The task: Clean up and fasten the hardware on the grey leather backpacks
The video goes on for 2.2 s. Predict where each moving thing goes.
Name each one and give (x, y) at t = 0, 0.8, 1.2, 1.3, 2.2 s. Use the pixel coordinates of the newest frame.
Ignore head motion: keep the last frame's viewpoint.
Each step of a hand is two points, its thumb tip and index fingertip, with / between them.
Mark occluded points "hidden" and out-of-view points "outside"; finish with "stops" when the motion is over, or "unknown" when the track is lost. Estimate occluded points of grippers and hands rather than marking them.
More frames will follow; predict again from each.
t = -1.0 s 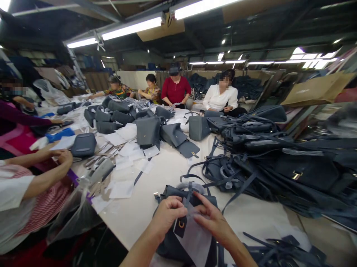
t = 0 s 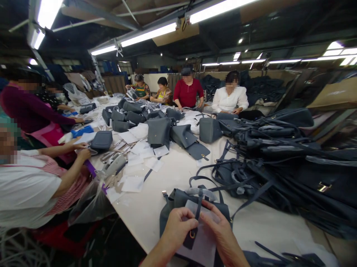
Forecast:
left hand: (196, 224)/(194, 226) (193, 231)/(198, 233) (190, 235)/(190, 229) (190, 241)/(191, 226) (192, 261)/(193, 230)

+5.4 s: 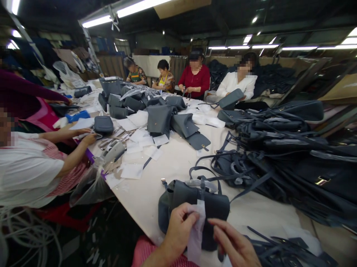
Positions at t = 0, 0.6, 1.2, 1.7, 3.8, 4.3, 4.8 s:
grey leather backpack with hang tag: (194, 211) (194, 214) (193, 213) (192, 215) hidden (191, 198) (192, 207)
white tissue paper sheet: (196, 230) (191, 222) (191, 227) (193, 227) hidden (198, 209) (193, 208)
left hand: (199, 215)/(198, 221) (190, 208)/(190, 210) (199, 210)/(194, 215) (196, 230)/(192, 221) unknown
right hand: (212, 221)/(206, 216) (196, 205)/(197, 210) (197, 207)/(195, 210) (200, 203)/(205, 204) unknown

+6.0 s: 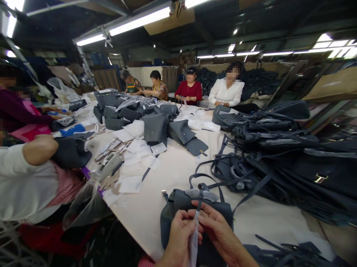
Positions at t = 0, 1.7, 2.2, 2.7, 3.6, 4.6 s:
grey leather backpack with hang tag: (196, 222) (204, 113) (213, 121) stops
grey leather backpack with gold clasp: (235, 174) (235, 174) (241, 165) (226, 161) (203, 200) (195, 202)
left hand: (198, 218)/(191, 217) (205, 145)/(205, 142) unknown

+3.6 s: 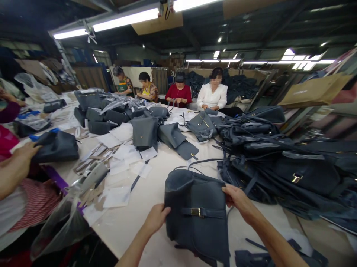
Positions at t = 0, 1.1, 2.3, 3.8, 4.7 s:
grey leather backpack with gold clasp: (196, 214) (187, 220) (180, 227) (177, 230) (178, 233)
left hand: (169, 207)/(170, 212) (191, 230)/(187, 247) (170, 232)/(170, 241) (176, 259)/(169, 253) (181, 265)/(171, 245)
right hand: (221, 188)/(224, 195) (197, 260)/(190, 253) (195, 240)/(181, 236) (190, 253)/(177, 257) (192, 257)/(179, 244)

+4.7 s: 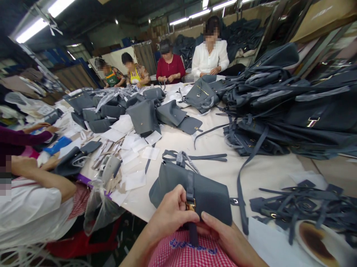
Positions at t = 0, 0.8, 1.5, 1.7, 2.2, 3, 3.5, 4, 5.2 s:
left hand: (196, 219)/(184, 206) (192, 215)/(193, 214) (196, 207)/(196, 216) (184, 197)/(185, 208) (194, 215)/(204, 215) (198, 217)/(182, 207) (194, 217)/(182, 207) (193, 215)/(183, 203) unknown
right hand: (204, 211)/(192, 204) (205, 202)/(194, 204) (205, 203)/(201, 210) (205, 201)/(195, 202) (206, 203)/(197, 206) (202, 215)/(193, 215) (201, 216)/(191, 205) (202, 213)/(191, 204) (206, 213)/(192, 206)

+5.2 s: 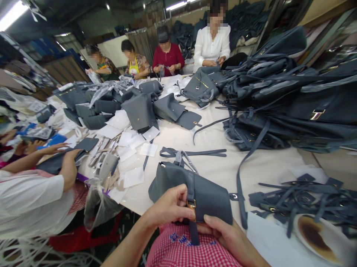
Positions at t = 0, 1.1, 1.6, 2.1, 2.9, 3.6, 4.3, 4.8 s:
grey leather backpack with gold clasp: (191, 196) (191, 198) (189, 198) (190, 200) (187, 205) (181, 202) (176, 191) (175, 186)
right hand: (205, 214)/(191, 207) (208, 214)/(193, 211) (206, 215)/(198, 218) (206, 215)/(196, 216) (201, 217)/(198, 219) (207, 188)/(197, 190) (180, 187)/(179, 194) (189, 196)/(182, 195)

